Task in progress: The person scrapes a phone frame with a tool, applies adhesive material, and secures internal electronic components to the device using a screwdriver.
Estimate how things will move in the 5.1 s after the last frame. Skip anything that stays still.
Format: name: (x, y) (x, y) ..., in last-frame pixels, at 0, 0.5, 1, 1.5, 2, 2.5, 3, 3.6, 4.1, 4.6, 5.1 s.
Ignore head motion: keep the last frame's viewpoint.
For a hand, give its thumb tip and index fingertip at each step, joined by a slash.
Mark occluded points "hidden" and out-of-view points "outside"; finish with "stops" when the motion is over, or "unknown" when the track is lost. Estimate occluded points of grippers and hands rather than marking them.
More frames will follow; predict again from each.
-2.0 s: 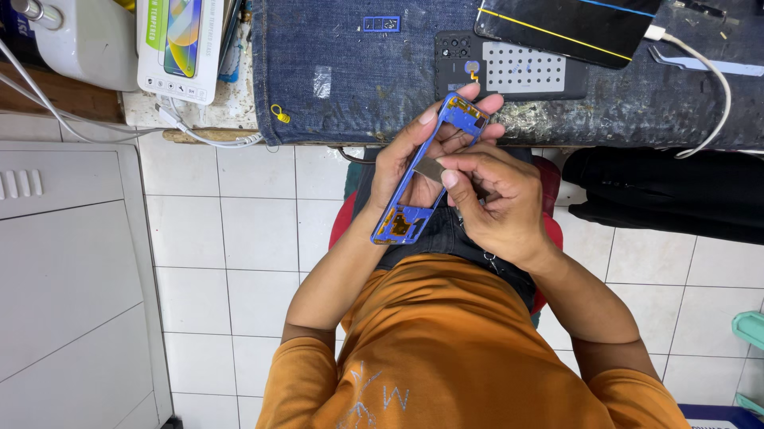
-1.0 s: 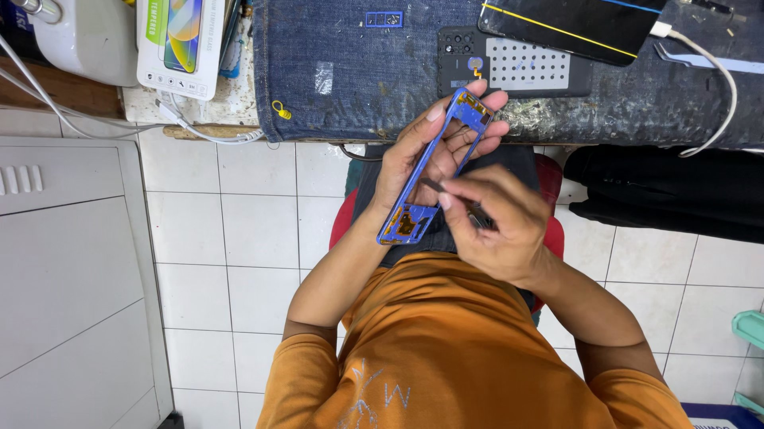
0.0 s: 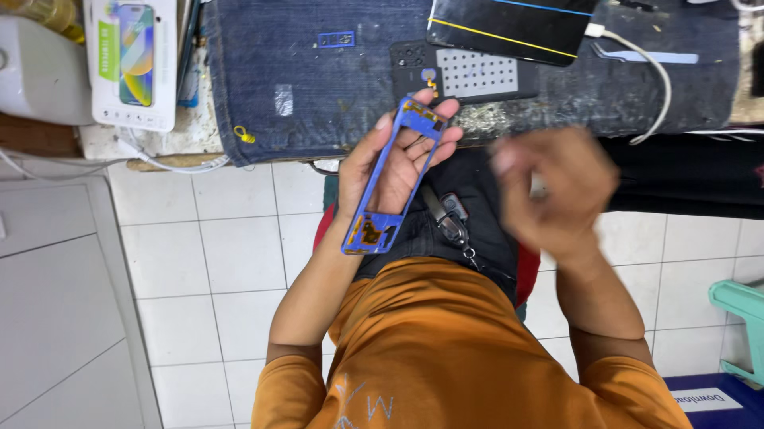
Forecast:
flat metal scraper tool: (525, 179) (436, 217) (417, 200) (410, 213) (408, 215) (423, 179) (424, 178) (425, 179) (425, 172) (424, 175) (428, 170)
left hand: (383, 119)/(429, 93) (396, 118)/(437, 89) (400, 119)/(443, 92) (401, 118)/(443, 93) (400, 119)/(442, 94) (399, 124)/(442, 95) (403, 127)/(444, 101) (402, 126)/(445, 101) (397, 115)/(445, 104) stops
right hand: (506, 157)/(506, 157) (432, 217)/(433, 204) (408, 197)/(407, 187) (404, 212)/(404, 204) (401, 213)/(401, 203) (422, 180)/(423, 170) (422, 178)/(425, 168) (422, 178)/(423, 170) (424, 173)/(425, 163) (422, 175)/(422, 169) (427, 170)/(428, 162)

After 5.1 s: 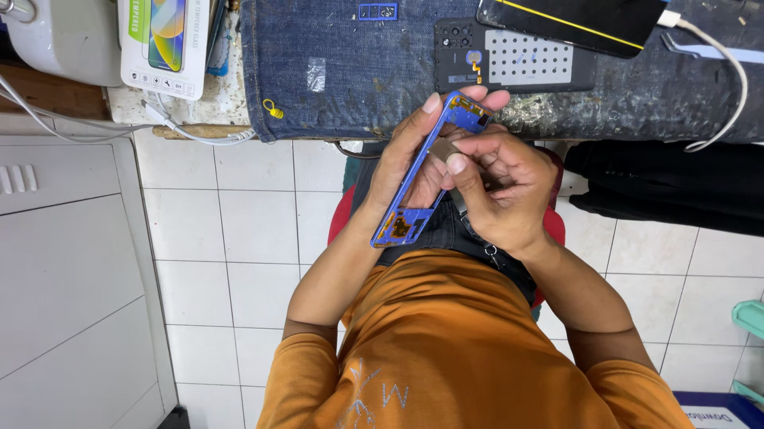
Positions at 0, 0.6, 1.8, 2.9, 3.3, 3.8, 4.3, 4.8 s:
blue phone frame: (429, 170) (430, 173) (427, 176) (432, 173) (422, 178) (421, 178) (421, 190) (396, 182)
flat metal scraper tool: (455, 158) (463, 154) (458, 157) (432, 214) (476, 152) (462, 148) (502, 128) (447, 233)
left hand: (427, 103)/(480, 95) (435, 95)/(485, 94) (430, 104)/(480, 103) (431, 100)/(483, 97) (419, 106)/(470, 104) (416, 107)/(474, 109) (399, 124)/(458, 124) (341, 133)/(391, 106)
right hand: (453, 159)/(456, 150) (460, 154)/(460, 143) (457, 155)/(458, 146) (423, 214)/(421, 206) (476, 152)/(479, 142) (458, 146)/(463, 137) (504, 138)/(507, 124) (453, 231)/(451, 231)

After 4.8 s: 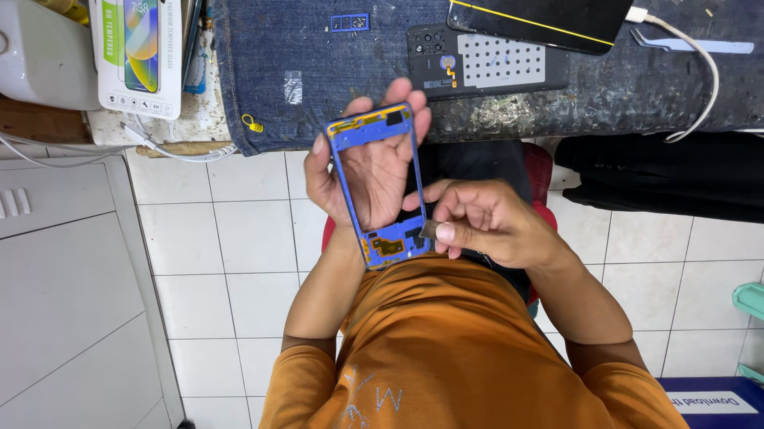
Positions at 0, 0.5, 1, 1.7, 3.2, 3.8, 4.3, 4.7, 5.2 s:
blue phone frame: (380, 185) (437, 216) (441, 165) (437, 148) (436, 134) (434, 136) (436, 133) (435, 132) (435, 143)
flat metal scraper tool: (436, 231) (441, 227) (447, 222) (435, 190) (422, 199) (420, 205) (419, 202) (420, 200) (444, 156)
left hand: (322, 140)/(369, 110) (380, 141)/(473, 159) (416, 146)/(473, 115) (419, 121)/(468, 97) (416, 104)/(467, 85) (413, 104)/(465, 86) (414, 101)/(467, 88) (414, 102)/(467, 88) (411, 107)/(468, 94)
right hand: (441, 229)/(440, 229) (511, 221)/(501, 208) (442, 223)/(446, 210) (427, 192)/(431, 183) (415, 201)/(417, 193) (413, 202)/(416, 195) (413, 202)/(416, 195) (413, 199)/(415, 193) (439, 155)/(445, 148)

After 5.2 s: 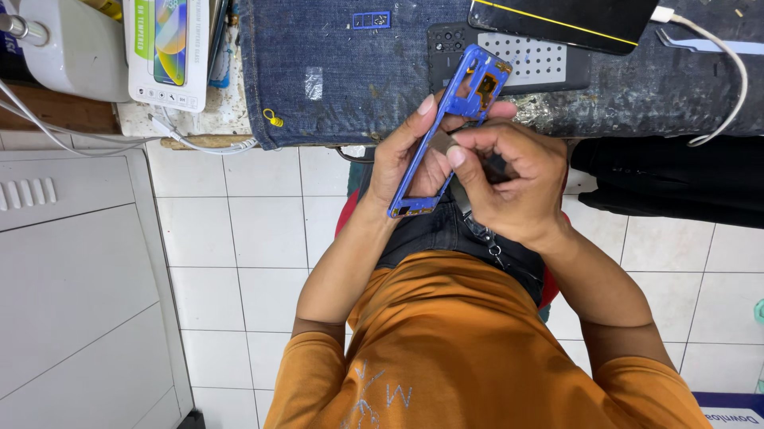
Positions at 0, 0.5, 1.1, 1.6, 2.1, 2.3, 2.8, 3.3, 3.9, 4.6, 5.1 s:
blue phone frame: (448, 137) (450, 136) (450, 134) (450, 137) (451, 135) (450, 134) (449, 128) (432, 158) stops
flat metal scraper tool: (456, 150) (447, 172) (446, 173) (439, 190) (445, 178) (444, 178) (436, 184) (455, 148) (455, 156) (450, 160) (454, 166)
left hand: (425, 99)/(483, 87) (426, 99)/(484, 87) (425, 100)/(484, 90) (430, 97)/(489, 92) (428, 97)/(487, 91) (426, 95)/(487, 90) (425, 91)/(488, 91) (407, 127)/(450, 118) (417, 128)/(456, 123) (416, 123)/(458, 120) (409, 116)/(448, 125)
right hand: (451, 149)/(458, 143) (441, 167)/(447, 159) (436, 179)/(440, 169) (433, 186)/(436, 178) (434, 179)/(439, 171) (432, 182)/(435, 174) (428, 190)/(433, 182) (452, 148)/(456, 146) (449, 152)/(454, 148) (442, 160)/(449, 156) (446, 168)/(451, 160)

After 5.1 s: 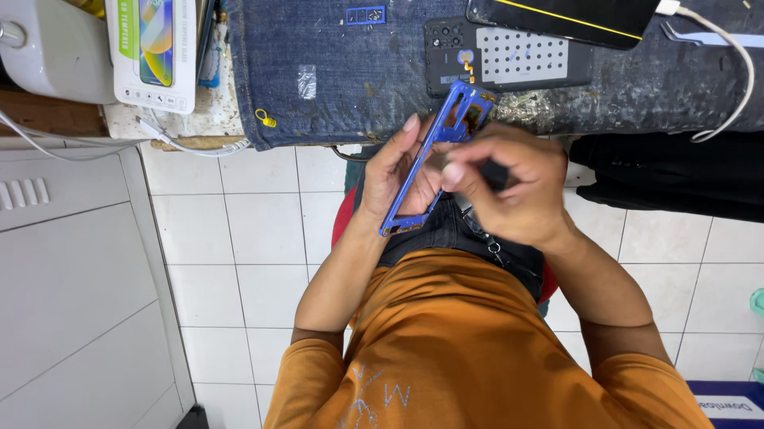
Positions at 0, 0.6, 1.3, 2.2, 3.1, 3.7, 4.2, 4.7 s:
flat metal scraper tool: (456, 166) (471, 129) (467, 131) (468, 129) (468, 140) (464, 139) (460, 148) (455, 180)
left hand: (410, 114)/(451, 123) (412, 138)/(455, 136) (413, 127)/(457, 135) (413, 127)/(456, 137) (415, 128)/(457, 140) (415, 127)/(458, 139) (417, 127)/(459, 137) (416, 128)/(463, 126)
right hand: (448, 168)/(454, 159) (464, 130)/(471, 125) (458, 132)/(466, 130) (459, 134)/(464, 129) (464, 132)/(473, 128) (462, 132)/(471, 132) (459, 138)/(463, 136) (453, 176)/(457, 169)

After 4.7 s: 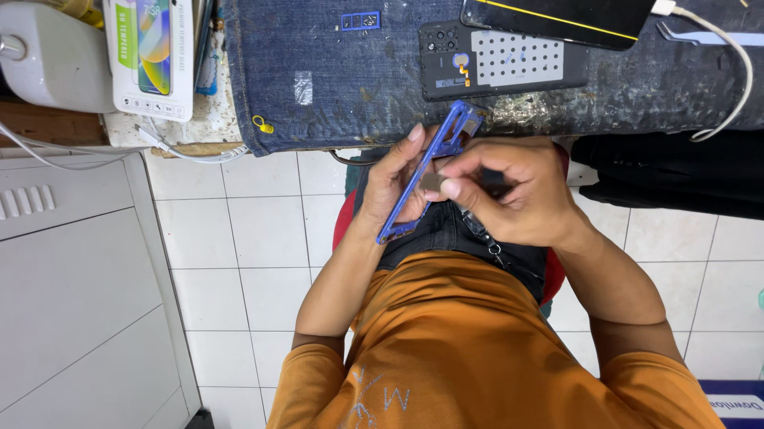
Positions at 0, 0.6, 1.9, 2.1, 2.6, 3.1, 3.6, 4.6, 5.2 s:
blue phone frame: (429, 172) (425, 174) (414, 187) (413, 186) (419, 197) (414, 189) (415, 188) (424, 201) (425, 215)
flat metal scraper tool: (451, 182) (460, 167) (459, 138) (457, 145) (457, 176) (476, 137) (483, 128) (474, 130) (441, 168)
left hand: (412, 130)/(459, 127) (396, 133)/(451, 135) (398, 163)/(444, 162) (397, 159)/(440, 167) (400, 159)/(442, 154) (388, 154)/(456, 149) (385, 155)/(457, 152) (395, 174)/(456, 148) (434, 183)/(447, 151)
right hand: (449, 178)/(453, 170) (456, 160)/(463, 151) (454, 139)/(459, 132) (451, 143)/(456, 139) (452, 176)/(454, 169) (475, 134)/(482, 128) (484, 123)/(489, 121) (470, 133)/(473, 117) (451, 184)/(445, 162)

